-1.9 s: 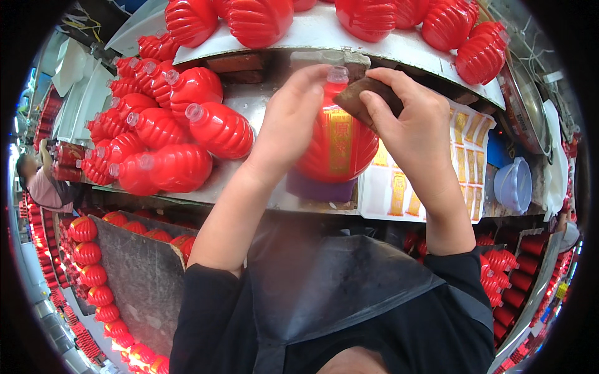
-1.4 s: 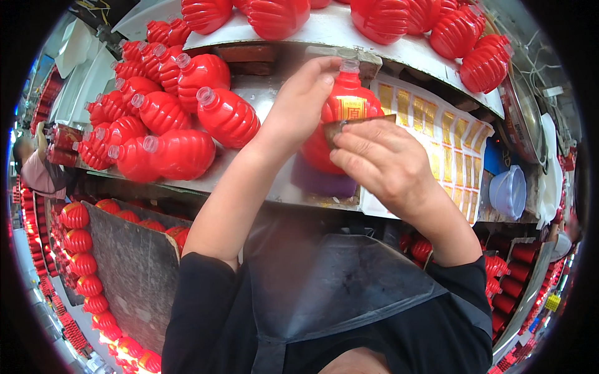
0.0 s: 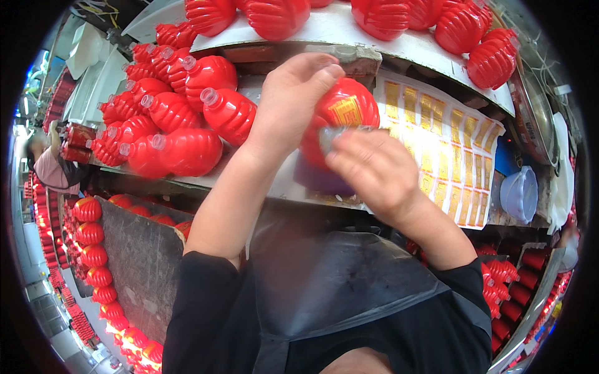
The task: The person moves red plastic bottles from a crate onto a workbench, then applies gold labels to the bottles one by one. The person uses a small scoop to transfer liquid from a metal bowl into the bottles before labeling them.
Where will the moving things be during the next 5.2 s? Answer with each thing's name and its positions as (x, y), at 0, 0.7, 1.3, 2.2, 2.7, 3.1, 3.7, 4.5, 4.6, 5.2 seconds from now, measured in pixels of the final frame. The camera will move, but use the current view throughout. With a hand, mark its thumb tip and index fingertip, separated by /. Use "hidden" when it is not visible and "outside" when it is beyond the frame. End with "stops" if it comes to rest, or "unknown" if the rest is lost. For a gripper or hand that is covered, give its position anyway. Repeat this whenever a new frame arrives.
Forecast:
red ribbed plastic bottle: (343, 117) (283, 174) (114, 230) (107, 218) (102, 219) stops
red ribbed plastic bottle: (492, 60) (492, 60) (492, 60) (492, 60) (492, 60) (491, 72) (537, 111) (537, 106) (547, 105) (348, 135)
flat brown scraper: (346, 137) (328, 166) (384, 115) (455, 129) (509, 60) (523, 79) (541, 131) (543, 129) (548, 130) (374, 130)
left hand: (334, 67)/(336, 63) (252, 174)/(237, 155) (89, 234)/(90, 236) (86, 213)/(85, 218) (77, 218)/(73, 222) (79, 186)/(77, 176) (273, 121)/(279, 119) (286, 145)/(291, 140) (291, 148)/(297, 139) (362, 155)/(361, 100)
right hand: (350, 156)/(339, 150) (319, 148)/(315, 122) (389, 103)/(375, 87) (448, 94)/(438, 103) (508, 31)/(517, 38) (519, 52)/(519, 58) (552, 124)/(549, 129) (553, 123)/(551, 127) (562, 124)/(560, 129) (363, 86)/(368, 87)

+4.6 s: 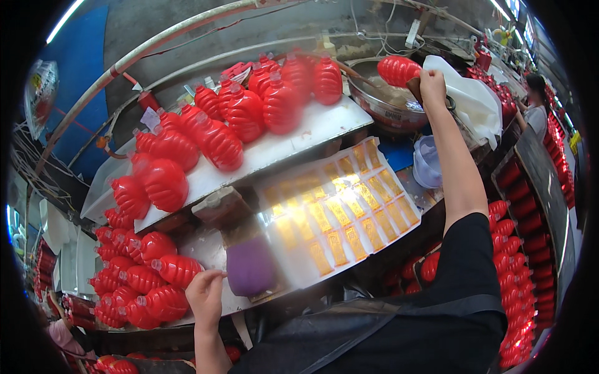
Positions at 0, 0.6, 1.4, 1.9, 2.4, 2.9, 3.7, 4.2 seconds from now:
red ribbed plastic bottle: (400, 72) (242, 252) (230, 242) (233, 235) (233, 233) (233, 234) (233, 249) hidden
flat brown scraper: (416, 89) (253, 240) (432, 212) (447, 191) (441, 198) (409, 159) (360, 80) (360, 60)
brown rubber hose: (346, 69) (346, 69) (346, 69) (346, 69) (346, 69) (346, 69) (314, 53) (314, 42)
left hand: (219, 276)/(219, 269) (257, 258)/(228, 230) (207, 244)/(213, 220) (214, 236)/(204, 223) (231, 246)/(207, 227) (231, 251)/(204, 236) (228, 269)/(202, 255) unknown
right hand: (421, 68)/(424, 74) (225, 220)/(235, 215) (437, 184)/(432, 194) (445, 168)/(443, 177) (441, 173)/(436, 178) (398, 130)/(395, 143) (351, 72)/(352, 65) (349, 46)/(349, 41)

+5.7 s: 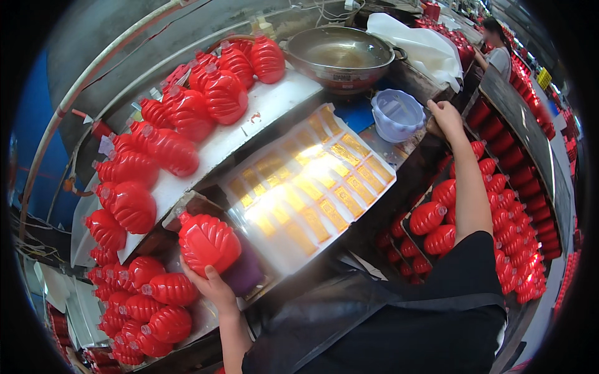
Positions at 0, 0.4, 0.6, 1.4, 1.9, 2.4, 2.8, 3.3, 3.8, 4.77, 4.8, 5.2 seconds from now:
flat brown scraper: (435, 126) (419, 134) (416, 137) (421, 133) (407, 164) (377, 214) (341, 263) (237, 256) (243, 252) (254, 244) (255, 246) (256, 251)
gold label: (301, 238) (301, 238) (301, 238) (301, 238) (301, 238) (301, 238) (306, 242) (194, 227) (215, 239) stops
left hand: (206, 266)/(183, 255) (204, 265)/(182, 254) (204, 265)/(182, 254) (214, 262)/(185, 254) (213, 254)/(185, 244) (203, 250)/(187, 242) (200, 250)/(192, 240) (201, 245)/(179, 231) (202, 238)/(184, 227) (198, 251)/(183, 231) (198, 251)/(183, 231) (215, 250)/(185, 230)
right hand: (428, 100)/(435, 108) (412, 118)/(415, 129) (409, 120)/(410, 128) (415, 117)/(418, 125) (395, 132)/(392, 139) (322, 248)/(313, 240) (320, 252)/(316, 248) (215, 239)/(206, 236) (233, 276)/(218, 265) (217, 230)/(204, 206) (219, 234)/(204, 207) (222, 244)/(203, 206)

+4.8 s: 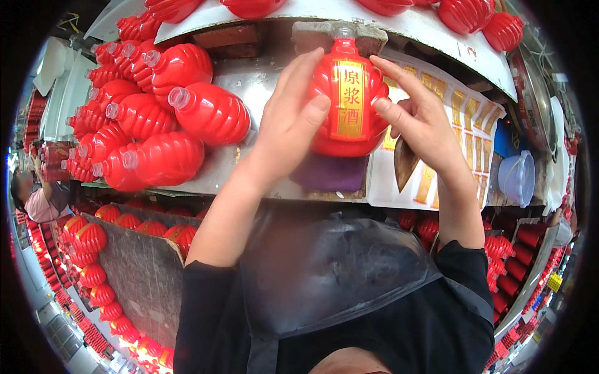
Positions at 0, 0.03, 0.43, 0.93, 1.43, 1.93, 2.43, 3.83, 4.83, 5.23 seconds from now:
flat brown scraper: (404, 161) (403, 164) (395, 168) (394, 167) (396, 168) (393, 168) (393, 168) (394, 146) (401, 173) (401, 173)
small lavender plastic bucket: (517, 178) (517, 178) (517, 178) (517, 178) (517, 178) (517, 178) (517, 178) (517, 178) (512, 182) (506, 186)
left hand: (332, 102)/(317, 56) (331, 103)/(317, 57) (351, 121)/(319, 58) (333, 105)/(318, 57) (331, 113)/(314, 62) (331, 116)/(313, 60) (320, 114)/(312, 61) (346, 126)/(314, 65) (247, 107)/(244, 56) (388, 52)/(394, 42)
right hand: (378, 102)/(376, 58) (375, 108)/(376, 60) (360, 120)/(374, 58) (360, 119)/(374, 59) (364, 118)/(375, 61) (362, 118)/(375, 59) (361, 118)/(374, 59) (360, 95)/(353, 61) (519, 204)/(514, 209) (509, 207)/(508, 207)

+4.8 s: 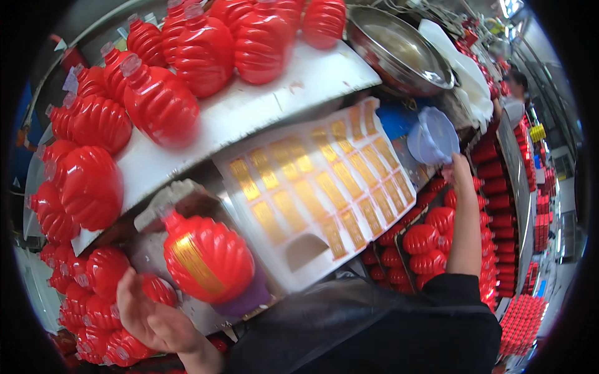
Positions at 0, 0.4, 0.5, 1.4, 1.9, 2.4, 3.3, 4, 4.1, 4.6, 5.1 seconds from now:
small lavender plastic bucket: (433, 137) (431, 146) (434, 150) outside outside hidden hidden (55, 276) (55, 277) (41, 268) (26, 269)
left hand: (150, 319)/(125, 287) (178, 249)/(176, 237) (190, 232)/(190, 218) (200, 254)/(201, 243) (241, 195)/(237, 177) unknown
right hand: (453, 151)/(451, 158) (444, 164)/(444, 164) (449, 168)/(447, 166) (421, 12)/(417, 12) outside (84, 66)/(86, 81) (38, 275)/(35, 262) (152, 217)/(157, 210) (152, 218)/(157, 210) (155, 222)/(158, 216) (163, 233)/(165, 225)

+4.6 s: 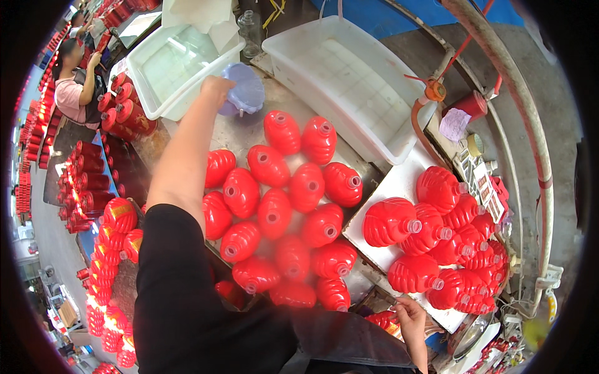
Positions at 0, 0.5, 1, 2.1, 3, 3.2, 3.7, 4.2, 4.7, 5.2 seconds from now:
small lavender plastic bucket: (241, 90) (233, 71) (285, 127) (483, 339) (474, 339) (475, 345) (473, 340) (381, 300) (229, 141) (219, 104)
left hand: (234, 81)/(228, 82) (248, 89)/(241, 74) (246, 137)/(245, 110) (417, 327)/(419, 319) (397, 315)/(397, 308) (402, 319)/(402, 313) (447, 361)/(457, 333) (334, 306)/(332, 274) (186, 160)/(189, 147) (202, 102)/(201, 105)
right hand: (398, 306)/(397, 299) (392, 308)/(391, 301) (393, 314)/(396, 301) (471, 346)/(476, 348) (472, 350)/(467, 349) (473, 358)/(469, 357) (476, 356)/(470, 356) (424, 307)/(415, 300) (260, 129)/(296, 107) (356, 277)/(361, 256)

